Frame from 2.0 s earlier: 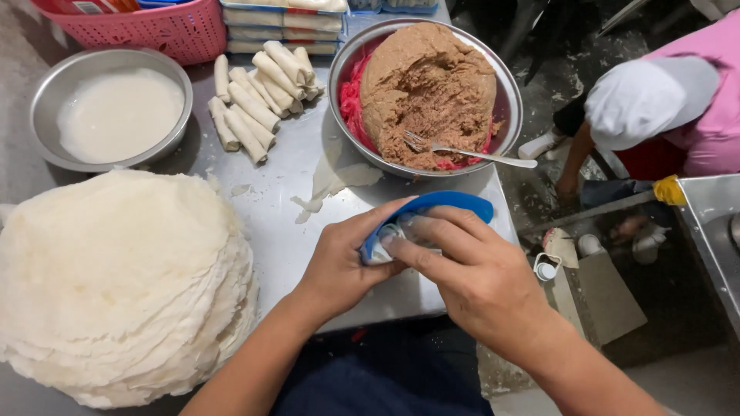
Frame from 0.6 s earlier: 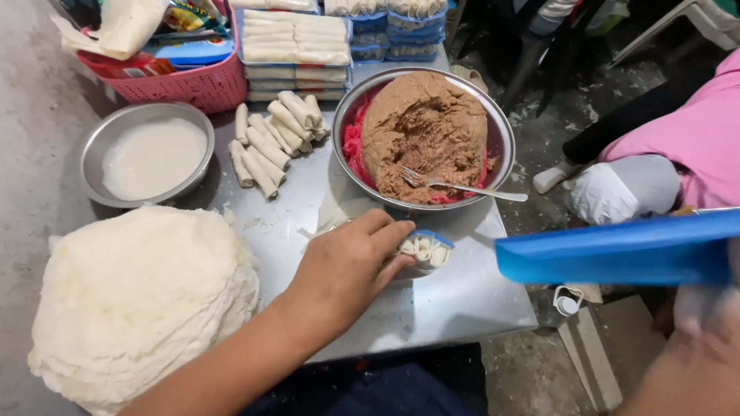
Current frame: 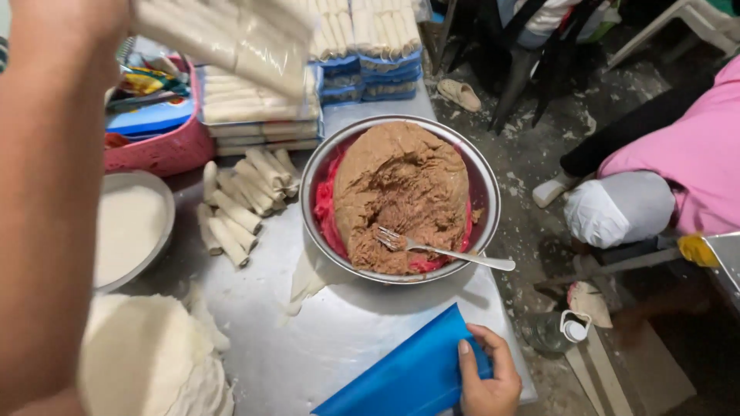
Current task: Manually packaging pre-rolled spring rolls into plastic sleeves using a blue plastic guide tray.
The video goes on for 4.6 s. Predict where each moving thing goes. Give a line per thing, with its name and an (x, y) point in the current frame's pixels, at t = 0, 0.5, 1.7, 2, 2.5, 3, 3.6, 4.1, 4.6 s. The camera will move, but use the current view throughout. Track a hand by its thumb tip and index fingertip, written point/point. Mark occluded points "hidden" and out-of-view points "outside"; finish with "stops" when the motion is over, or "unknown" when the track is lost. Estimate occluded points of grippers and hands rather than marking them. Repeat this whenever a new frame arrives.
blue plastic guide tray: (410, 372) (430, 368) (362, 387) stops
plastic sleeve of spring rolls: (225, 35) (265, 52) hidden hidden hidden hidden hidden hidden hidden
spring roll: hidden hidden (313, 279) (295, 295) (297, 311) (383, 325) (326, 374) (348, 372) (360, 380)
spring roll: hidden hidden (252, 313) (255, 351) (260, 340) (263, 330) (282, 410) (294, 388) (312, 386)
spring roll: hidden hidden (285, 322) (255, 353) hidden hidden (230, 355) stops
left hand: (162, 18)/(142, 7) (236, 30)/(204, 32) (276, 309)/(282, 272) (272, 325)/(257, 288) (298, 331)/(284, 304) (257, 322)/(263, 308) (313, 337)/(325, 341) (327, 386)/(324, 348) (311, 365)/(316, 344)
right hand: (465, 344)/(469, 329) (464, 348)/(468, 339) (347, 330)/(330, 300) (308, 304)/(297, 290) (289, 335)/(278, 309) (377, 317)/(364, 305) (320, 382)/(311, 368) (333, 392)/(324, 347) (369, 374)/(353, 351)

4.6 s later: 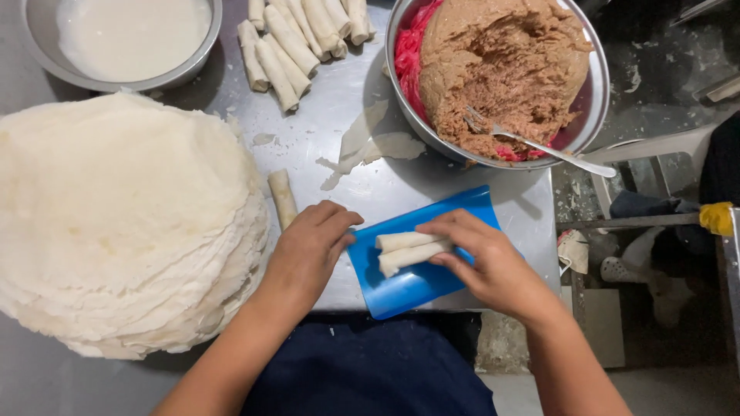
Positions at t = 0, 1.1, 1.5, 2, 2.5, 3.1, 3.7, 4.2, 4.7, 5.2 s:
spring roll: (412, 257) (395, 233) (395, 239) (396, 249) (396, 249) (401, 244) (406, 239) (407, 239) (391, 244) (391, 244)
spring roll: (406, 240) (392, 216) (420, 234) (420, 234) (420, 234) (420, 234) (412, 224) (409, 224) (390, 226) (390, 226)
spring roll: (283, 199) (368, 230) (406, 245) (455, 243) (458, 237) (430, 260) (406, 276) (404, 265) (398, 273) (398, 273)
spring roll: hidden hidden hidden hidden (347, 146) (419, 242) (403, 259) (404, 252) (395, 258) (395, 258)
left hand: (356, 235)/(368, 215) (309, 218)/(301, 188) (371, 253)/(395, 214) (269, 48)/(289, 34) (325, 147)/(327, 124) (409, 265)/(408, 225) (384, 242)/(397, 222) (400, 273)/(392, 210) (357, 61)/(353, 27) (297, 14)/(310, 6)
right hand: (429, 251)/(417, 226) (422, 242)/(420, 212) (418, 249)/(418, 215) (463, 251)/(455, 229) (474, 244)/(468, 229) (443, 262)/(444, 233) (415, 278)/(416, 255) (412, 269)/(419, 213) (406, 272)/(411, 220) (405, 273)/(410, 221)

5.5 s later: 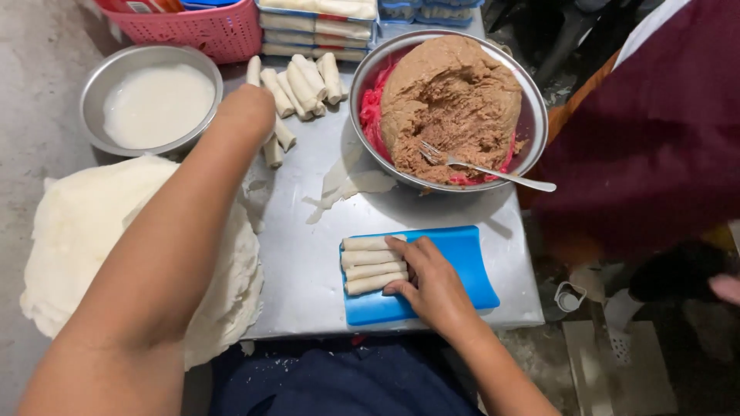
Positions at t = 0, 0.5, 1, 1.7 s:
spring roll: (272, 148) (370, 179) (403, 251) (392, 265)
spring roll: (283, 133) (296, 125) (310, 117) (395, 248)
left hand: (268, 126)/(263, 112) (359, 156)/(363, 141) (306, 129)/(312, 115) (362, 248)/(375, 228)
right hand: (388, 286)/(388, 239) (382, 212)/(386, 181) (424, 261)/(420, 239) (412, 267)/(415, 245)

